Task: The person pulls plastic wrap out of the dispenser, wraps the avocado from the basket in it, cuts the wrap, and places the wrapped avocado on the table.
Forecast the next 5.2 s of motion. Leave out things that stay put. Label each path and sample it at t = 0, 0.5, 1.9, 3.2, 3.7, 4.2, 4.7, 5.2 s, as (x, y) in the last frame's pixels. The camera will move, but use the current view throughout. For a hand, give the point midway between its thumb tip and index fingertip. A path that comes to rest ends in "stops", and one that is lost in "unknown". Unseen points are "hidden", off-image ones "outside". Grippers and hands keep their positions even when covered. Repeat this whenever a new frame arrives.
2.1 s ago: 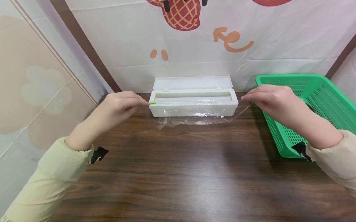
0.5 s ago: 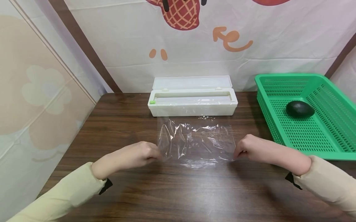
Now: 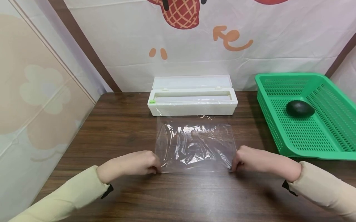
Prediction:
left hand: (151, 172) (147, 176) (139, 190) (151, 164) (158, 153) unknown
right hand: (227, 170) (226, 177) (232, 194) (225, 172) (224, 164) (223, 152) (224, 142) (228, 130)

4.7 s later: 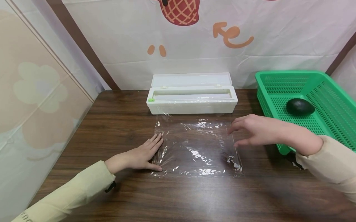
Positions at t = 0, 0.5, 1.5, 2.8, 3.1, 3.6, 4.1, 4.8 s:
right hand: (224, 141) (228, 129) (248, 103) (261, 84) (267, 83) (274, 87) (279, 94) (283, 101)

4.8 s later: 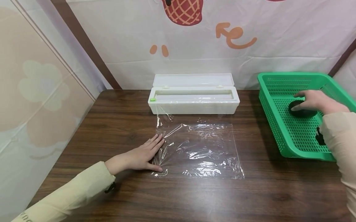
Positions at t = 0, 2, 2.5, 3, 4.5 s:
dark green avocado: (302, 109) (302, 105) (300, 97) (300, 95) (289, 91)
right hand: (286, 102) (288, 105) (286, 99) (287, 96) (277, 93)

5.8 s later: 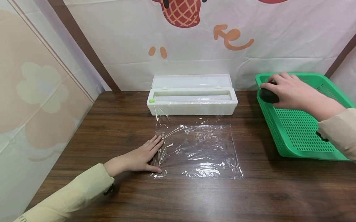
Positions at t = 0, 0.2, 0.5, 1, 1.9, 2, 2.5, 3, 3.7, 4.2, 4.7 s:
dark green avocado: (271, 94) (269, 95) (265, 96) (258, 99) (248, 104) (246, 104) (240, 106) (230, 108) (221, 115) (215, 119) (209, 123)
right hand: (260, 97) (258, 98) (254, 99) (247, 101) (236, 107) (235, 107) (229, 109) (217, 111) (209, 118) (203, 121) (198, 125)

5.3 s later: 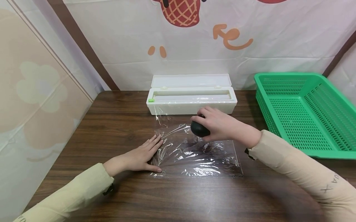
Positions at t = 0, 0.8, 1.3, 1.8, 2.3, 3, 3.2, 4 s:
dark green avocado: (202, 128) (195, 136) (191, 140) stops
right hand: (190, 130) (183, 137) (179, 142) stops

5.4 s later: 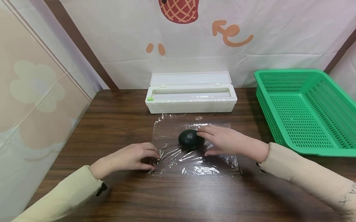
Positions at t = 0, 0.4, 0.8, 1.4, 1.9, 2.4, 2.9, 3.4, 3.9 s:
clear plastic wrap sheet: (194, 143) (194, 143) (194, 143) (194, 142) (193, 142) (193, 140) (193, 138) (193, 134) (193, 132)
left hand: (150, 163) (145, 170) (144, 175) (144, 175) (144, 170) (144, 168) (143, 164) (143, 159) (143, 151)
right hand: (194, 145) (209, 157) (220, 167) (229, 175) (228, 171) (230, 170) (229, 163) (231, 154) (229, 145)

